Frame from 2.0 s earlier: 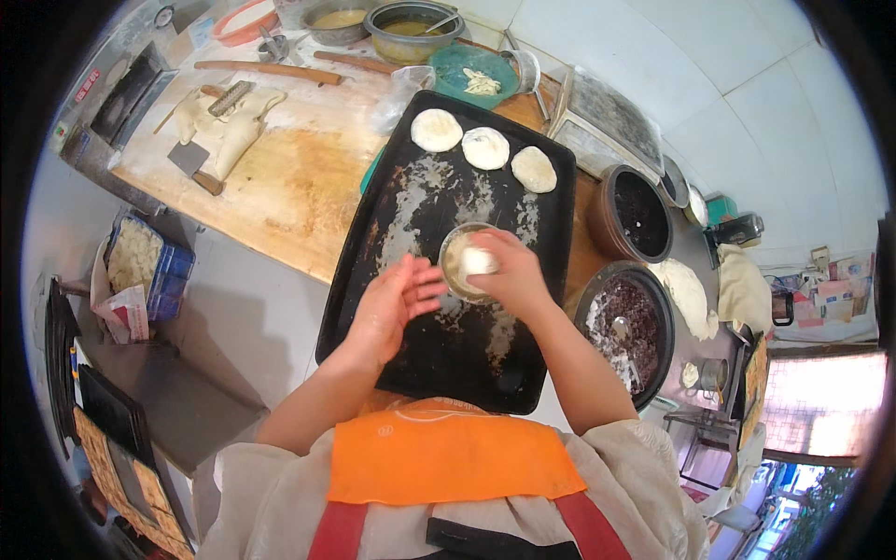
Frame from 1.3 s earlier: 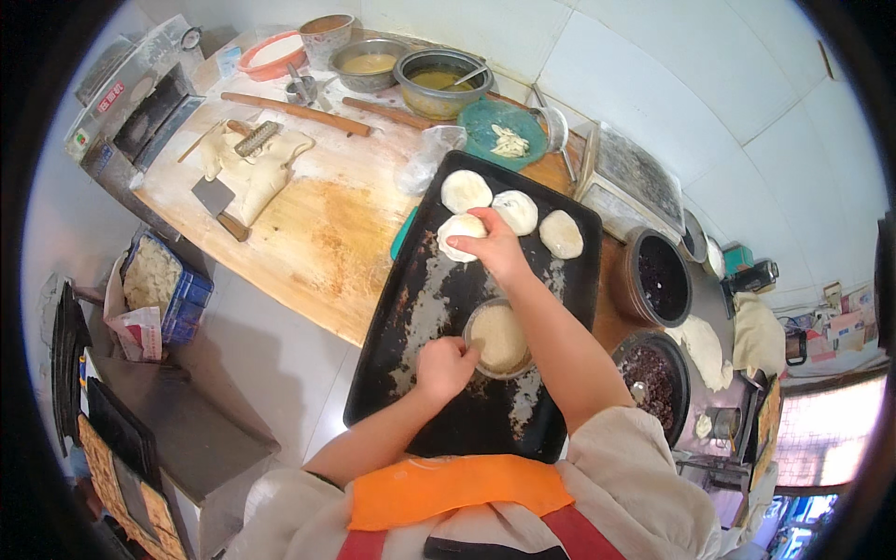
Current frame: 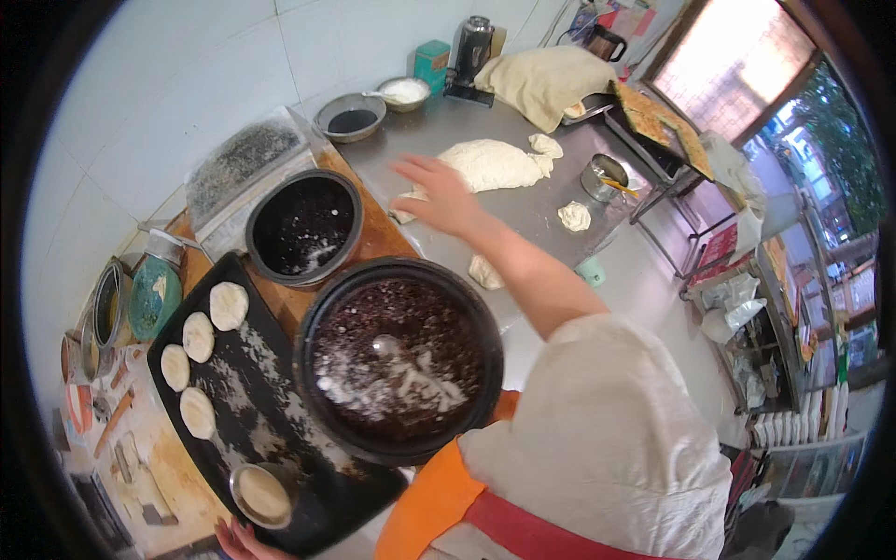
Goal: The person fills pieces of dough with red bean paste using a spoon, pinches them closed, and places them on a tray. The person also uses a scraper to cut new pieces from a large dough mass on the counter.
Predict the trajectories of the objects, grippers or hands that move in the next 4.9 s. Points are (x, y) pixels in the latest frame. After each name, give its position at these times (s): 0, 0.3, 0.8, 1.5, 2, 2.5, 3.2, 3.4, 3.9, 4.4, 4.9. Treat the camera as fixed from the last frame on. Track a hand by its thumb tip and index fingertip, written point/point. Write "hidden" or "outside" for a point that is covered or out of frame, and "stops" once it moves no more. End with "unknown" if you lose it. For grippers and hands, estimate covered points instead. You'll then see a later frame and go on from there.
small piece of white dough: (486, 272) (492, 266) (472, 285) (366, 369) (390, 390) (289, 418) (289, 445) (286, 448) (290, 437) (357, 392) (382, 389)
metal spoon: (388, 347) (388, 347) (388, 347) (388, 347) (388, 347) (388, 347) (361, 314) (362, 328) (361, 339) (362, 358) (408, 353)
left hand: (234, 527)/(220, 523) (367, 407)/(345, 374) (441, 285)/(439, 278) (293, 350)/(320, 333) (334, 322)/(359, 329) (296, 392)/(287, 362) (291, 437)/(275, 416) (291, 439)/(274, 417) (310, 446)/(281, 407) (313, 382)/(333, 357) (339, 370)/(361, 344)
right hand: (396, 202)/(395, 168) (488, 287)/(482, 260) (443, 264)/(447, 252) (348, 270)/(342, 303) (343, 303)/(353, 327) (478, 392)/(438, 367) (352, 305)/(358, 311) (358, 319)/(361, 327) (362, 329)/(365, 335) (396, 358)/(391, 348) (425, 334)/(424, 336)

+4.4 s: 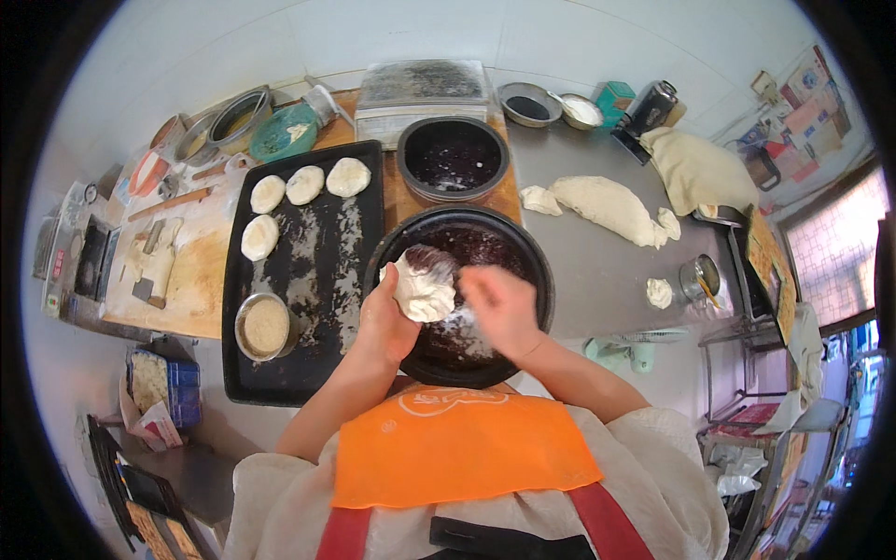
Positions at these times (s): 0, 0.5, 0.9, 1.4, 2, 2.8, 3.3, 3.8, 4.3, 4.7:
small piece of white dough: (420, 287) (440, 291) (385, 288) (377, 295) (429, 280) (393, 282) (428, 277) (429, 288) (429, 272) (430, 274)
metal spoon: (442, 266) (475, 292) (491, 284) (456, 283) (455, 246) (463, 284) (448, 254) (459, 278) hidden hidden
left hand: (387, 264)/(414, 260) (416, 266)/(445, 261) (367, 267)/(378, 257) (369, 275)/(375, 264) (392, 257)/(427, 248) (373, 257)/(388, 250) (393, 250)/(426, 244) (404, 255)/(429, 250) (408, 250)/(431, 243) (405, 235)/(440, 245)
right hand: (467, 283)/(469, 274) (498, 287)/(496, 288) (497, 273)/(493, 272) (470, 275)/(465, 276) (488, 274)/(487, 261) (473, 278)/(467, 280) (476, 285)/(472, 272) (504, 276)/(497, 278) (450, 284)/(447, 257) (448, 289)/(448, 267)

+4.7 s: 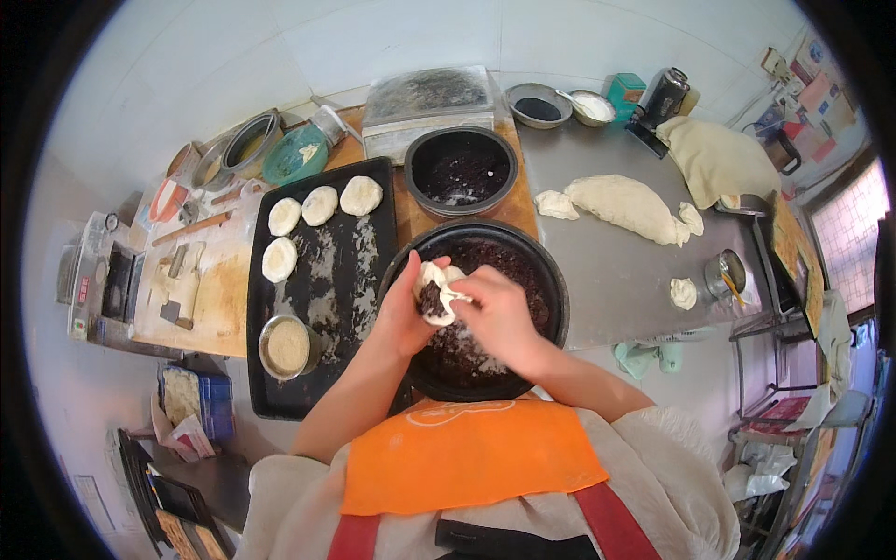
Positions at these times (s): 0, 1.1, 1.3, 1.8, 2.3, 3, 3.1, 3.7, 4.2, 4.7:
small piece of white dough: (440, 294) (468, 304) (440, 306) (300, 338) (269, 344) (268, 318) (286, 268) (318, 248) stops
left hand: (412, 256)/(449, 264) (467, 290)/(478, 268) (434, 280)/(444, 253) (291, 297)/(326, 298) (220, 320)/(257, 308) (247, 305)/(282, 295) (236, 299)/(261, 292) (232, 348)/(247, 338) (253, 302)/(256, 283) (511, 238)/(498, 199)
right hand: (458, 308)/(456, 286) (486, 297)/(481, 285) (459, 293)/(453, 284) (310, 333)/(298, 325) (287, 364)/(267, 331) (275, 334)/(275, 281) (288, 282)/(295, 242) (304, 283)/(311, 243) (335, 179)/(347, 161) (734, 286)/(734, 297)

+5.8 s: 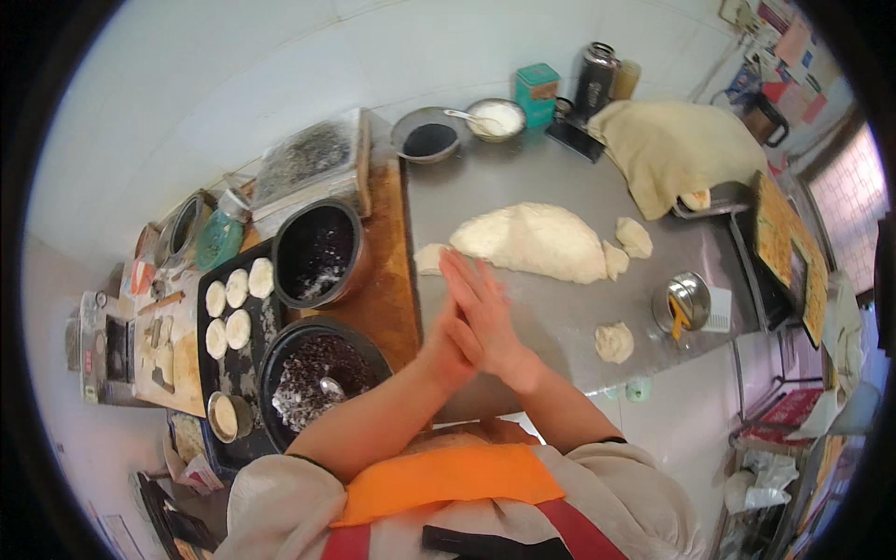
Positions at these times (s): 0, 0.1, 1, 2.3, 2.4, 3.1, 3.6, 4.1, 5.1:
small piece of white dough: (431, 259) (431, 259) (304, 340) (307, 370) (306, 410) (257, 381) (252, 388) (258, 391) (264, 399)
metal spoon: (333, 388) (333, 388) hidden hidden hidden (324, 383) (304, 444) (313, 389) (317, 393)
left hand: (441, 279)/(485, 276) (404, 273)/(455, 261) (277, 341)/(300, 338) (260, 354)/(301, 360) (263, 366)/(304, 370) (226, 380)/(240, 367) (229, 388)/(238, 375) (233, 390)/(242, 377) (234, 395)/(248, 383)
right hand: (472, 303)/(473, 257) (436, 281)/(433, 242) (284, 342)/(293, 338) (269, 346)/(281, 368) (274, 405)/(278, 403) (334, 377)/(340, 371) (307, 446)/(318, 447) (320, 381)/(331, 388) (326, 389)/(325, 387)

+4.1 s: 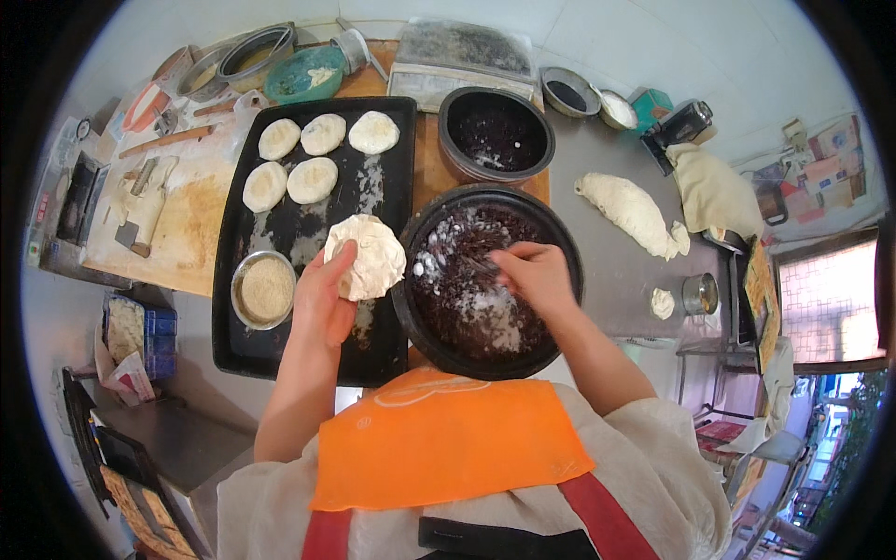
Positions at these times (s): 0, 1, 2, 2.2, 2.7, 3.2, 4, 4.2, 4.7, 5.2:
small piece of white dough: (365, 256) (374, 269) (431, 270) (395, 269) (395, 288) (460, 272) (398, 273) (395, 279) (450, 269) (461, 280)
metal spoon: (477, 263) (462, 272) (502, 255) (471, 235) (478, 265) (499, 242) (469, 264) (470, 269) (472, 270) (482, 277)
left hand: (348, 243)/(358, 230) (346, 250)/(364, 240) (423, 249)/(435, 243) (377, 244)/(390, 234) (382, 267)/(392, 255) (431, 243)/(462, 245) (378, 247)/(390, 236) (379, 255)/(386, 242) (426, 245)/(447, 242) (438, 253)/(456, 242)
right hand: (497, 255)/(499, 266) (480, 269)/(470, 268) (532, 253)/(522, 250) (489, 242)/(487, 236) (496, 257)/(487, 258) (529, 277)/(524, 261) (478, 265)/(471, 267) (484, 264)/(476, 264) (494, 308)/(490, 281) (536, 279)/(524, 273)

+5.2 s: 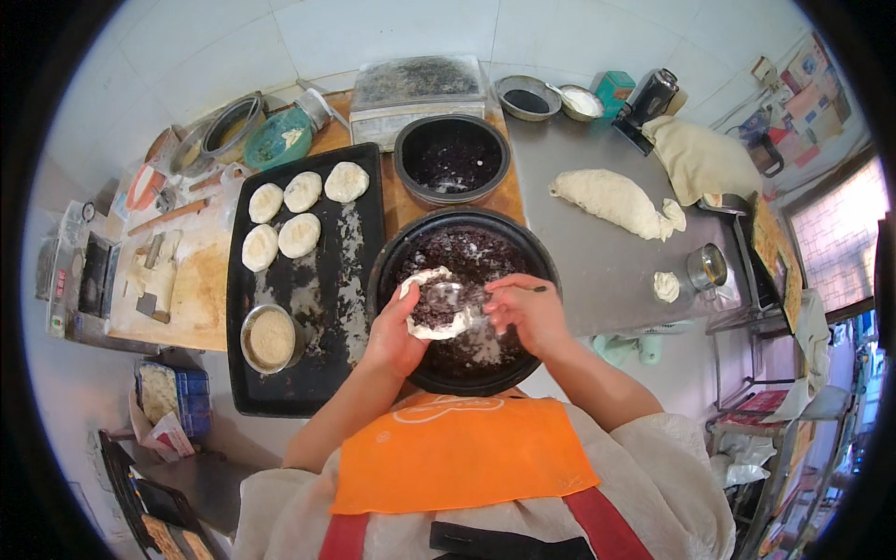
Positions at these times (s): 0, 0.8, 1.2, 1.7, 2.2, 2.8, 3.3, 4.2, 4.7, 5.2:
small piece of white dough: (435, 304) (432, 302) (435, 296) (436, 296) (351, 328) (275, 366) (274, 348) (353, 214) (362, 226) (351, 229)
left hand: (407, 282)/(426, 269) (432, 306)/(438, 272) (439, 304)/(447, 271) (433, 265)/(437, 252) (318, 303)/(344, 285) (242, 337)/(267, 332) (199, 335)/(224, 326) (213, 303)/(236, 293) (222, 322)/(244, 315) (331, 177)/(329, 169)
right hand: (504, 289)/(494, 286) (450, 294)/(452, 274) (458, 294)/(444, 263) (455, 291)/(446, 278) (337, 320)/(332, 306) (260, 369)/(243, 348) (277, 354)/(254, 338) (335, 224)/(350, 191) (325, 244)/(343, 210) (453, 153)/(458, 129)

